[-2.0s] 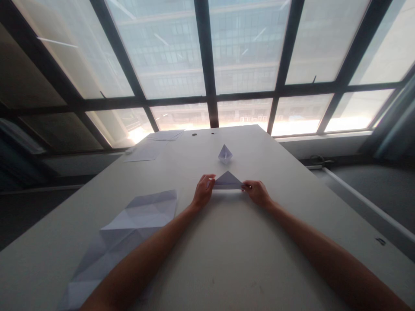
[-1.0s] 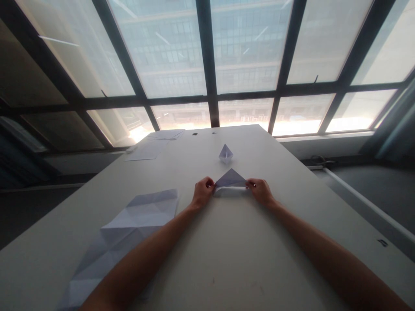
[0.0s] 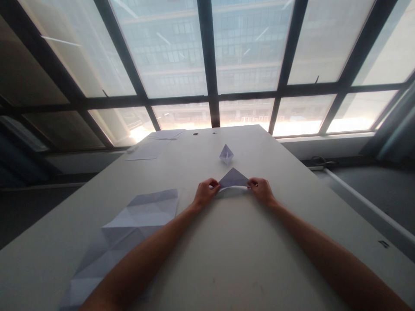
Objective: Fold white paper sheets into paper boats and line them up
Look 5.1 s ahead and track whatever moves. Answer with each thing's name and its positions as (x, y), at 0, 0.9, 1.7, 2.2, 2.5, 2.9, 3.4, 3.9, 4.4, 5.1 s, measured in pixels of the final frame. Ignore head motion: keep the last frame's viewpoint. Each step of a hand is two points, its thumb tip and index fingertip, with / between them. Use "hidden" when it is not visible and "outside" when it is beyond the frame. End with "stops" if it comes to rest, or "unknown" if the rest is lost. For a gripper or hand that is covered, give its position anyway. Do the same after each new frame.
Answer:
white paper being folded into a boat: (233, 179) (235, 177) (235, 176) (235, 177) (235, 178) (234, 183) (236, 187) (232, 196) stops
left hand: (221, 186)/(219, 186) (219, 183)/(220, 184) (219, 181)/(218, 176) (219, 181)/(221, 179) (218, 182)/(220, 185) (219, 187)/(223, 183) (221, 196)/(233, 190) (228, 202)/(238, 193) (229, 199)/(236, 192) (231, 206)/(235, 188)
right hand: (249, 183)/(246, 187) (249, 181)/(246, 183) (249, 181)/(246, 183) (249, 181)/(246, 184) (250, 181)/(247, 182) (250, 182)/(249, 183) (250, 186)/(249, 189) (236, 193)/(233, 185) (242, 188)/(241, 176) (228, 215)/(228, 184)

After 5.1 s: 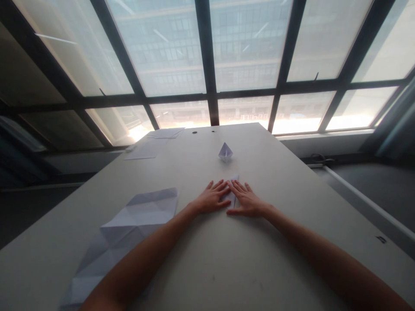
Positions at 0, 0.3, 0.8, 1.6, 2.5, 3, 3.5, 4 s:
white paper being folded into a boat: (231, 195) (231, 195) (231, 193) (232, 192) (231, 183) (228, 184) stops
left hand: (230, 204)/(235, 186) (230, 201)/(234, 186) (227, 194)/(231, 189) (230, 200)/(236, 190) (228, 195)/(229, 187) (225, 191)/(224, 182) (225, 189)/(225, 184) (219, 188)/(223, 183)
right hand: (227, 213)/(227, 182) (229, 199)/(228, 184) (238, 190)/(237, 183) (238, 186)/(240, 178) (241, 188)/(239, 182) (237, 193)/(233, 188) (237, 191)/(235, 187) (238, 190)/(234, 183)

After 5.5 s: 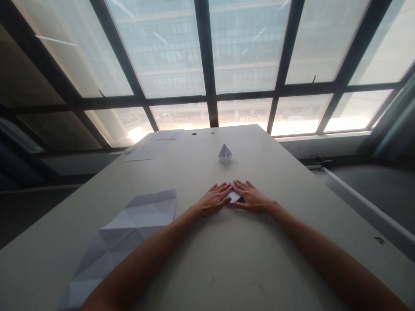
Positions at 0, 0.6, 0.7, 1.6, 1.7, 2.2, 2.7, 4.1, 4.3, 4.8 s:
right hand: (234, 205)/(230, 185) (234, 201)/(230, 183) (233, 202)/(230, 184) (234, 199)/(228, 186) (234, 196)/(232, 184) (245, 186)/(247, 178) (228, 202)/(226, 187) (235, 196)/(231, 185) (234, 196)/(231, 184) (245, 187)/(244, 180)

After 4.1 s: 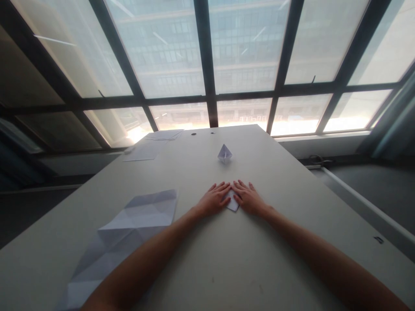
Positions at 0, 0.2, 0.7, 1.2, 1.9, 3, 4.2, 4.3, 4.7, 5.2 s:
left hand: (231, 199)/(233, 186) (230, 199)/(232, 185) (230, 198)/(232, 186) (231, 198)/(233, 185) (228, 196)/(231, 186) (234, 203)/(232, 186) (226, 195)/(229, 188) (226, 195)/(230, 191) (225, 191)/(226, 192) (222, 188)/(221, 188)
right hand: (235, 196)/(230, 185) (234, 196)/(231, 184) (245, 187)/(244, 180) (232, 197)/(227, 186) (234, 195)/(233, 184) (232, 201)/(231, 185) (241, 196)/(230, 191) (240, 195)/(231, 192) (239, 190)/(236, 193) (240, 186)/(238, 186)

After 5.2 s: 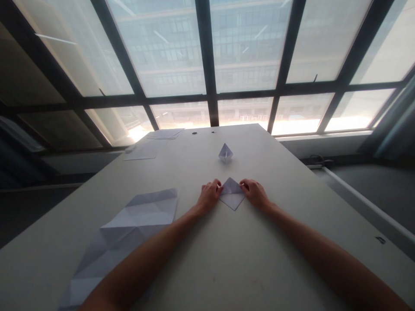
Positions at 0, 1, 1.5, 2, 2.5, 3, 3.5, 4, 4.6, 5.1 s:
left hand: (223, 187)/(222, 187) (234, 205)/(234, 185) (233, 204)/(237, 190) (233, 203)/(237, 190) (234, 205)/(238, 190) (232, 199)/(224, 182) (233, 204)/(233, 185) (234, 205)/(231, 182) (228, 190)/(231, 189) (227, 193)/(232, 185)
right hand: (241, 185)/(239, 185) (234, 197)/(231, 184) (238, 190)/(235, 183) (247, 192)/(241, 179) (239, 190)/(235, 181) (242, 188)/(239, 181) (236, 194)/(230, 185) (234, 203)/(230, 184) (236, 188)/(234, 187) (242, 190)/(229, 184)

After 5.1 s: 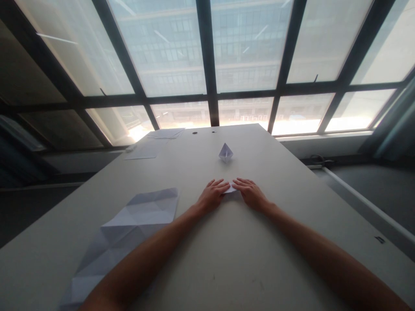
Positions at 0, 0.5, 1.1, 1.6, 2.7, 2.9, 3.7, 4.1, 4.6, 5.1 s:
white paper being folded into a boat: (231, 188) (231, 190) (231, 189) (230, 188) (229, 191) (229, 192) (232, 199) stops
left hand: (227, 192)/(233, 185) (233, 199)/(233, 184) (231, 197)/(229, 183) (229, 194)/(226, 186) (223, 186)/(229, 186) (229, 189)/(227, 188) (232, 189)/(230, 198) (231, 187)/(228, 196) stops
right hand: (242, 190)/(230, 184) (232, 198)/(231, 183) (238, 191)/(235, 185) (235, 194)/(234, 187) (238, 193)/(228, 190) (235, 195)/(228, 191) (233, 188)/(237, 197) (234, 187)/(240, 196) stops

